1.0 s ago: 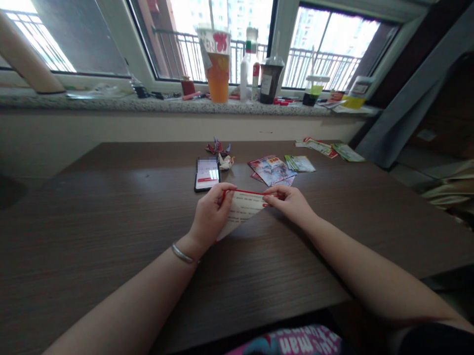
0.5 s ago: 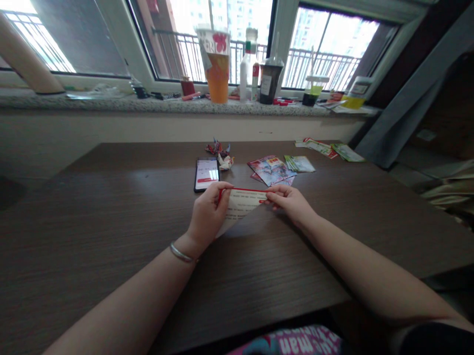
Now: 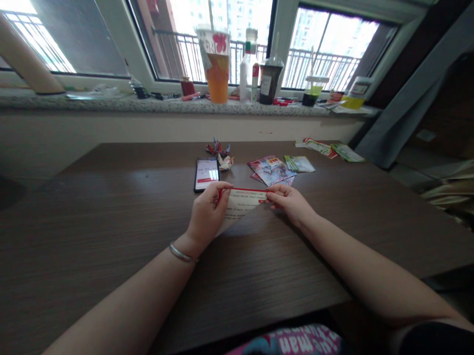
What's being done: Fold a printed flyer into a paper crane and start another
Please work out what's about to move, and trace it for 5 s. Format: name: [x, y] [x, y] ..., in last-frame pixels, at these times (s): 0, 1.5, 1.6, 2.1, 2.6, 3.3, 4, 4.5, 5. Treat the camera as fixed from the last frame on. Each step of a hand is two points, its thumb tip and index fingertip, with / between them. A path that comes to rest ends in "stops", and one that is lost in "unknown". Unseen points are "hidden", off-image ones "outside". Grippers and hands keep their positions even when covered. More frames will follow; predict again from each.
red-bordered printed flyer sheet: [238, 206] [241, 218] [241, 218] [242, 219] [241, 220] [240, 221] [241, 217] stops
left hand: [227, 192]/[231, 188] [234, 205]/[236, 207] [235, 206]/[237, 207] [235, 206]/[235, 208] [234, 207]/[234, 208] [233, 207]/[233, 208] [232, 205]/[231, 207] [229, 203]/[229, 205] [232, 204]/[238, 208]
right hand: [264, 196]/[265, 192] [267, 203]/[266, 205] [267, 203]/[266, 205] [267, 203]/[266, 203] [261, 209]/[253, 212] [251, 216]/[245, 222] [257, 224]/[255, 228] [257, 221]/[254, 223] [255, 221]/[255, 223]

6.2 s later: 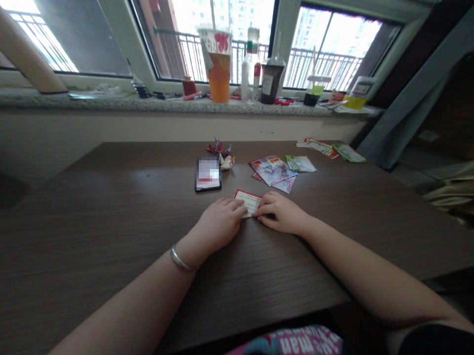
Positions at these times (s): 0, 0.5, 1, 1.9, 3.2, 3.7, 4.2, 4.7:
right hand: [259, 220]/[254, 219] [258, 216]/[251, 216] [258, 217]/[250, 217] [260, 216]/[254, 216] [290, 210]/[286, 214] [270, 214]/[262, 213] [264, 215]/[258, 216] [266, 216]/[259, 218]

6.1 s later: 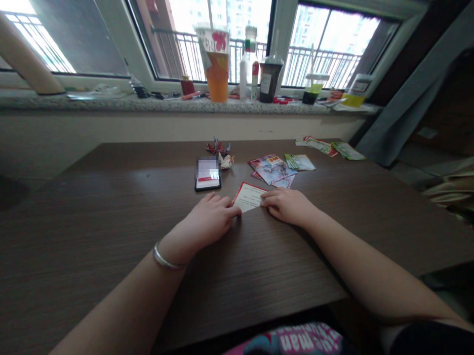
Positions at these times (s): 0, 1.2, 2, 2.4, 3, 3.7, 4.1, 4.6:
red-bordered printed flyer sheet: [248, 198] [249, 199] [247, 205] [244, 212] [244, 212] [242, 213] [244, 210] [248, 203]
left hand: [233, 218]/[239, 216] [216, 218]/[226, 224] [239, 213]/[246, 202] [242, 222]/[247, 205] [242, 222]/[247, 205] [240, 215]/[240, 201] [231, 206]/[236, 198] [239, 212]/[239, 206]
right hand: [268, 206]/[262, 208] [272, 206]/[265, 208] [267, 211]/[260, 212] [269, 205]/[263, 206] [274, 197]/[273, 199] [260, 217]/[251, 212] [257, 221]/[251, 213] [260, 220]/[256, 201]

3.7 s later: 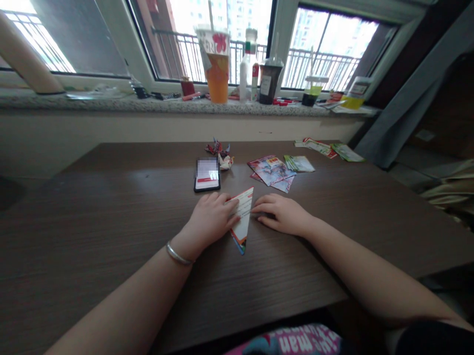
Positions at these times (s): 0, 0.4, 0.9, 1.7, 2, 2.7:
red-bordered printed flyer sheet: [241, 215] [243, 213] [247, 205] stops
left hand: [239, 217]/[239, 204] [231, 208]/[235, 200] [239, 214]/[238, 208] [242, 228]/[243, 198] [242, 225]/[235, 188] [236, 216]/[229, 191]
right hand: [259, 220]/[251, 214] [256, 224]/[251, 216] [259, 223]/[256, 204] [264, 220]/[258, 206] [264, 217]/[259, 207] [267, 202]/[260, 204]

